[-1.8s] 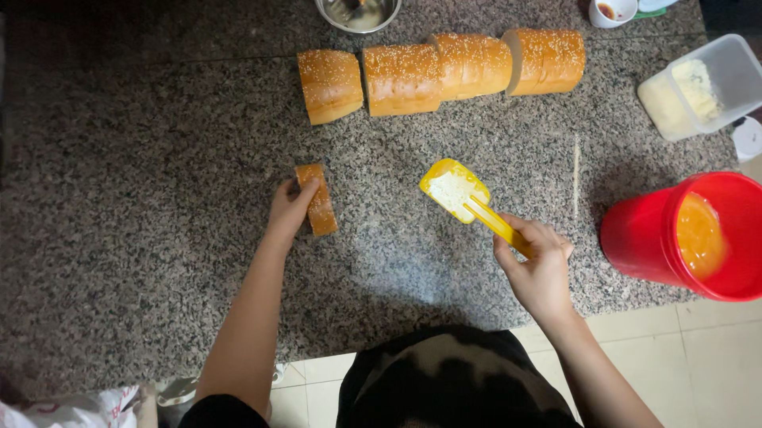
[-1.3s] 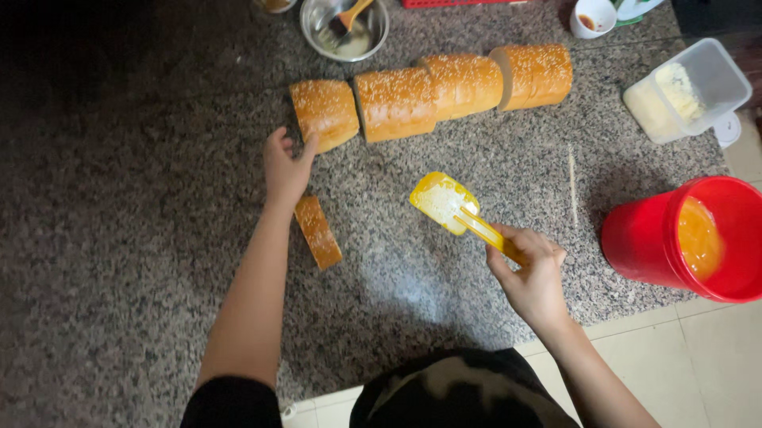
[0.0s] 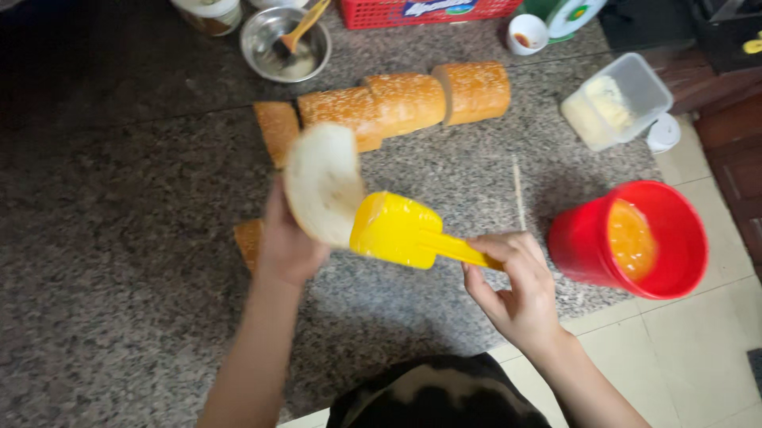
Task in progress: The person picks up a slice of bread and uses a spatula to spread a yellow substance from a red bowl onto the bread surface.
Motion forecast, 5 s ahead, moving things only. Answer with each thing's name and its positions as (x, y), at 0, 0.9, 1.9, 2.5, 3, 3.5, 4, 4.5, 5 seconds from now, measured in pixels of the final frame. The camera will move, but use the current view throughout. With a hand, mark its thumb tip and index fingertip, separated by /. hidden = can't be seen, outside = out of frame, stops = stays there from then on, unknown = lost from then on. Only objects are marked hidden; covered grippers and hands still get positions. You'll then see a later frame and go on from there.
yellow plastic spatula: (419, 238) (627, 288) (727, 259) (711, 272) (683, 259) (696, 249) (703, 274) (717, 276) (675, 275)
large sesame bread slice: (324, 184) (574, 251) (573, 260) (556, 253) (549, 254) (550, 257) (575, 255) (573, 254) (598, 264)
left hand: (274, 173)/(316, 149) (566, 230)/(595, 223) (576, 242)/(599, 236) (562, 236)/(578, 227) (554, 237)/(572, 228) (551, 238)/(572, 229) (571, 236)/(600, 227) (568, 237)/(599, 228) (602, 249)/(619, 240)
right hand: (467, 265)/(476, 243) (679, 328)/(656, 326) (753, 285)/(754, 274) (741, 295)/(741, 284) (707, 278)/(705, 262) (727, 270)/(718, 255) (743, 301)/(737, 285) outside (720, 287)/(709, 274)

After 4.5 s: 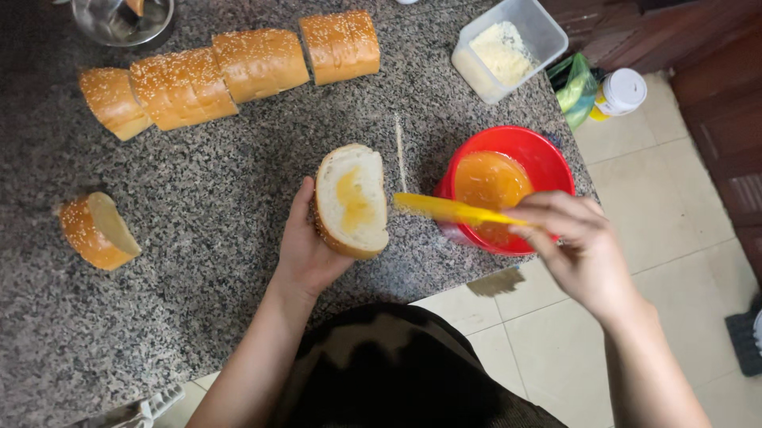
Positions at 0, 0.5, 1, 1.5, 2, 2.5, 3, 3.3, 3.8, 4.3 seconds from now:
yellow plastic spatula: (458, 212) (427, 214) (437, 190) (436, 179) (450, 162) (435, 177) (425, 191) (434, 185) (454, 177) (468, 164)
large sesame bread slice: (351, 201) (372, 210) (366, 202) (363, 201) (363, 201) (366, 218) (364, 236) (367, 237) (367, 236) (367, 229)
left hand: (307, 178)/(356, 168) (334, 189)/(374, 179) (330, 187)/(370, 176) (328, 191)/(368, 178) (329, 193)/(365, 178) (328, 188)/(369, 175) (340, 190)/(379, 192) (345, 190)/(389, 201) (342, 191)/(384, 198) (339, 189)/(379, 186)
right hand: (516, 234)/(508, 214) (468, 224)/(461, 211) (474, 211)/(470, 199) (469, 203)/(467, 188) (480, 187)/(478, 175) (473, 194)/(472, 181) (468, 194)/(461, 184) (478, 191)/(471, 177) (495, 183)/(488, 172) (509, 178)/(509, 167)

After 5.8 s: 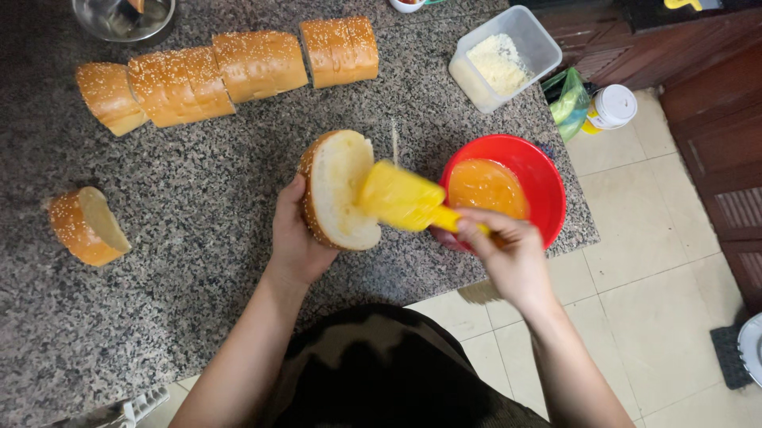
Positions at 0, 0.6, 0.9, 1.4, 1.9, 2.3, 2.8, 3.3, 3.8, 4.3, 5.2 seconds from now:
yellow plastic spatula: (425, 209) (420, 214) (447, 170) (395, 186) (367, 183) (358, 184) (352, 191) (352, 174) (367, 191) (359, 211) (386, 190)
large sesame bread slice: (339, 190) (339, 191) (339, 183) (312, 174) (310, 176) (309, 175) (309, 174) (303, 179) (309, 177) (317, 177) (333, 188)
left hand: (296, 176)/(342, 158) (297, 173)/(344, 155) (301, 172)/(340, 148) (281, 177)/(302, 151) (287, 181)/(295, 154) (287, 184)/(297, 155) (281, 185)/(292, 156) (275, 187)/(288, 161) (273, 187)/(293, 159) (267, 183)/(300, 151) (282, 175)/(326, 152)
right hand: (463, 228)/(457, 214) (461, 232)/(453, 218) (478, 208)/(481, 189) (440, 220)/(435, 196) (413, 218)/(405, 194) (412, 219)/(404, 195) (406, 226)/(396, 204) (404, 209)/(392, 187) (413, 215)/(401, 192) (419, 229)/(406, 212) (446, 211)/(430, 195)

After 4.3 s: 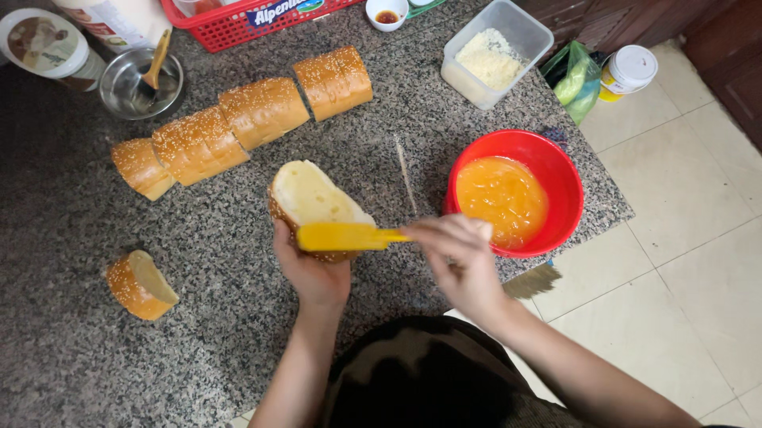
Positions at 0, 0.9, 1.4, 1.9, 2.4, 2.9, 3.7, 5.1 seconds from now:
yellow plastic spatula: (361, 237) (384, 212) (392, 228) (389, 246) (509, 172) (488, 189) (499, 182) (406, 227)
large sesame bread slice: (320, 210) (337, 218) (324, 215) (322, 206) (331, 216) (343, 219) (349, 221) (331, 207)
left hand: (275, 224)/(301, 189) (288, 214)/(326, 185) (277, 207)/(318, 182) (281, 198)/(317, 174) (291, 204)/(326, 179) (302, 206)/(338, 185) (309, 208)/(345, 189) (295, 204)/(333, 177)
right hand: (421, 245)/(404, 231) (445, 223)/(426, 210) (455, 235)/(433, 222) (449, 248)/(427, 238) (544, 193)/(538, 182) (512, 195)/(515, 192) (531, 195)/(533, 186) (450, 238)/(438, 229)

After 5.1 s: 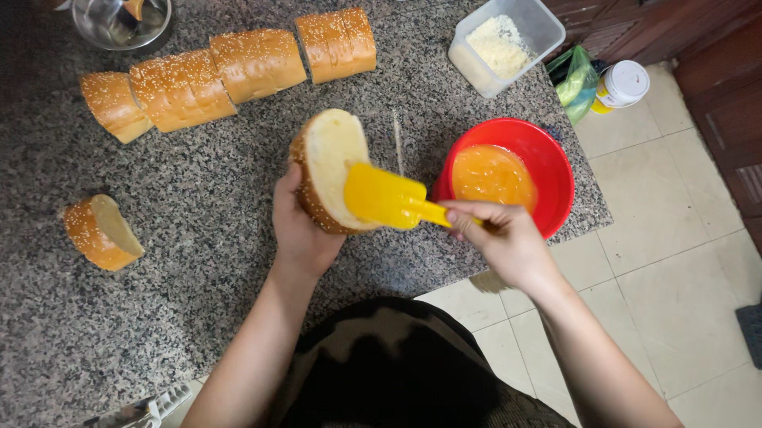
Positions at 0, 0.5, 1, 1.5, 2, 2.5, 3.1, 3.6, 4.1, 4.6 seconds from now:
yellow plastic spatula: (407, 203) (415, 203) (434, 189) (416, 198) (402, 207) (427, 193) (458, 149) (523, 166) (528, 206) (532, 207)
large sesame bread slice: (333, 172) (338, 173) (351, 193) (359, 204) (364, 210) (357, 209) (366, 217) (356, 204) (361, 198) (371, 193)
left hand: (296, 165)/(338, 141) (285, 165)/(330, 138) (307, 170)/(354, 153) (320, 178)/(365, 166) (325, 181)/(373, 174) (320, 183)/(367, 172) (327, 188)/(373, 181) (324, 187)/(355, 170) (331, 180)/(351, 166) (352, 199)/(336, 157)
right hand: (452, 219)/(439, 209) (460, 217)/(449, 206) (482, 200)/(475, 186) (471, 203)/(463, 191) (454, 213)/(446, 199) (472, 200)/(467, 189) (498, 165)/(496, 152) (559, 204)/(553, 183) (511, 231)/(510, 208) (404, 224)/(400, 188)

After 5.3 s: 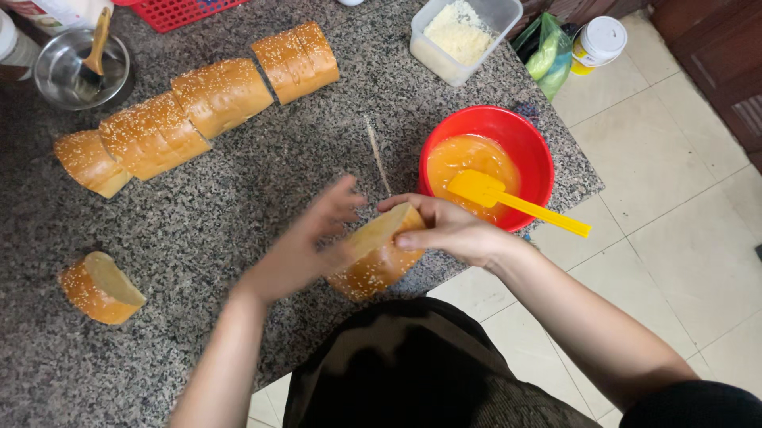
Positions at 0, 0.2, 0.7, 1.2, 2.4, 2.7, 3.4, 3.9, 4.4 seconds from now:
yellow plastic spatula: (501, 197) (501, 197) (494, 193) (493, 177) (468, 159) (481, 164) (479, 158) (402, 224) (423, 221)
large sesame bread slice: (377, 252) (382, 244) (351, 233) (343, 225) (335, 231) (335, 231) (342, 227) (337, 218) (328, 230)
left hand: (355, 245)/(344, 172) (383, 265)/(370, 199) (326, 227)/(349, 218) (303, 220)/(344, 204) (287, 224)/(334, 206) (287, 223)/(337, 206) (295, 217)/(343, 201) (281, 218)/(341, 192) (272, 230)/(338, 203)
right hand: (400, 244)/(378, 208) (400, 226)/(384, 204) (518, 215)/(537, 188) (528, 202)/(538, 185) (494, 174)/(501, 159) (517, 180)/(518, 167) (520, 177)/(516, 163) (458, 231)/(459, 250) (478, 222)/(469, 230)

